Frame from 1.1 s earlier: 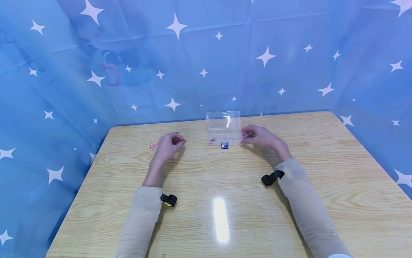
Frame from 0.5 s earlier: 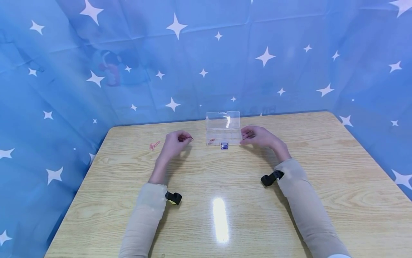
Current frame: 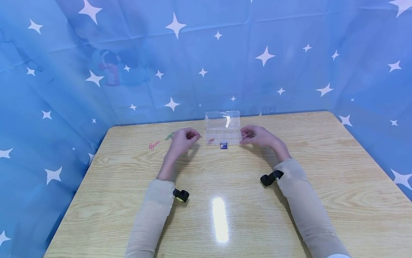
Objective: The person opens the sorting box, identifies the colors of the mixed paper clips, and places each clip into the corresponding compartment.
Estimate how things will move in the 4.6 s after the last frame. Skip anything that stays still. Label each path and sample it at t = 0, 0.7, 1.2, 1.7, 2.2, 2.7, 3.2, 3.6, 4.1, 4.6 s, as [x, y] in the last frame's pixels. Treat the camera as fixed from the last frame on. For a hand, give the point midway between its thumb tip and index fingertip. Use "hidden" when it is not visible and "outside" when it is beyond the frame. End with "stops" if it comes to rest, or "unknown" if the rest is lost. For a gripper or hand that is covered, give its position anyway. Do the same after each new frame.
red paper clip: [200, 137] [209, 138] stops
left hand: [204, 136] [213, 137] [214, 137] [208, 136] [199, 138] [190, 140] [182, 140] [173, 141] [165, 142] [155, 142]

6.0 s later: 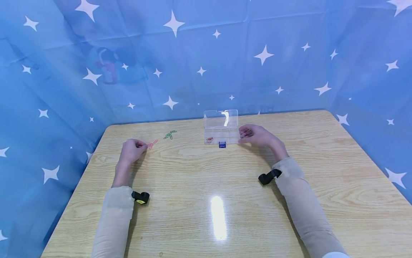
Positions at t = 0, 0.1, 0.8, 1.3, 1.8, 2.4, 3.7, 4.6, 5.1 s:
red paper clip: [147, 145] [147, 145] [152, 142] [162, 140] [175, 139] [192, 137] [214, 135] [210, 138] [210, 138]
left hand: [150, 146] [150, 146] [156, 143] [165, 141] [179, 140] [197, 138] [222, 135] [214, 136] [203, 134]

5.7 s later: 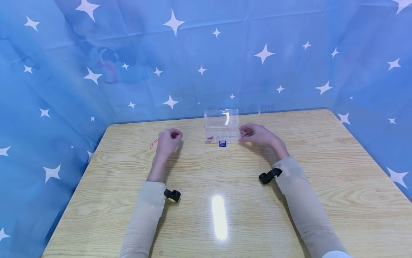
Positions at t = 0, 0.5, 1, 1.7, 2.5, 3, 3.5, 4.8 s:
pink paper clip: [151, 145] hidden hidden [151, 144] [150, 145] [151, 144] [158, 140] [190, 132]
left hand: [186, 134] [172, 135] [160, 137] [154, 145] [151, 146] [154, 144] [162, 140] [195, 132]

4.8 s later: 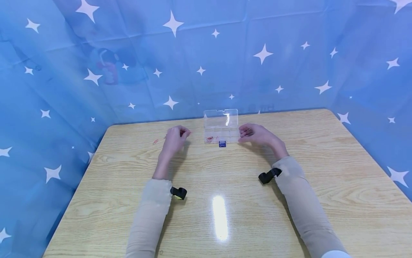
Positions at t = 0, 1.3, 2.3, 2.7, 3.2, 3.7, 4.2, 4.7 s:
pink paper clip: [190, 132] [216, 133] [216, 138] stops
left hand: [195, 132] [220, 133] [215, 132] [205, 133] [193, 133] [182, 134] [171, 137] [161, 139]

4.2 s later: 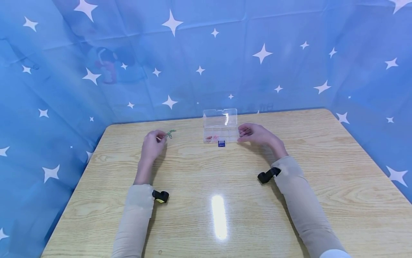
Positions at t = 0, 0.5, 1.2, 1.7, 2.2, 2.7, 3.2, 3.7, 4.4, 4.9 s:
pink paper clip: hidden hidden [154, 141] [155, 141] [163, 140] [173, 138] [186, 138] [198, 136] [213, 135] [215, 136]
left hand: [170, 137] [160, 139] [156, 143] [157, 144] [164, 141] [176, 139] [189, 138] [202, 136] [216, 135] [218, 135]

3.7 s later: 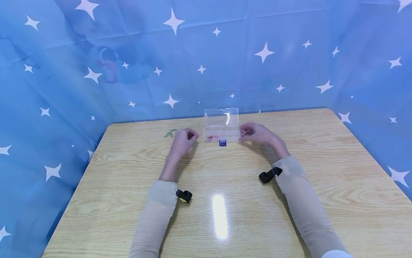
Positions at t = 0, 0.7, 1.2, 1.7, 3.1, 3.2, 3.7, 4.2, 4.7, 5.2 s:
pink paper clip: [200, 135] [214, 134] [216, 135] stops
green paper clip: [166, 135] [166, 135] [166, 135] [166, 135] [166, 135] [166, 135] [166, 135] [167, 136] [169, 134] [176, 134]
left hand: [203, 136] [217, 135] [219, 134] [216, 134] [177, 134] [175, 135] [169, 134] [169, 136] [171, 136] [178, 135]

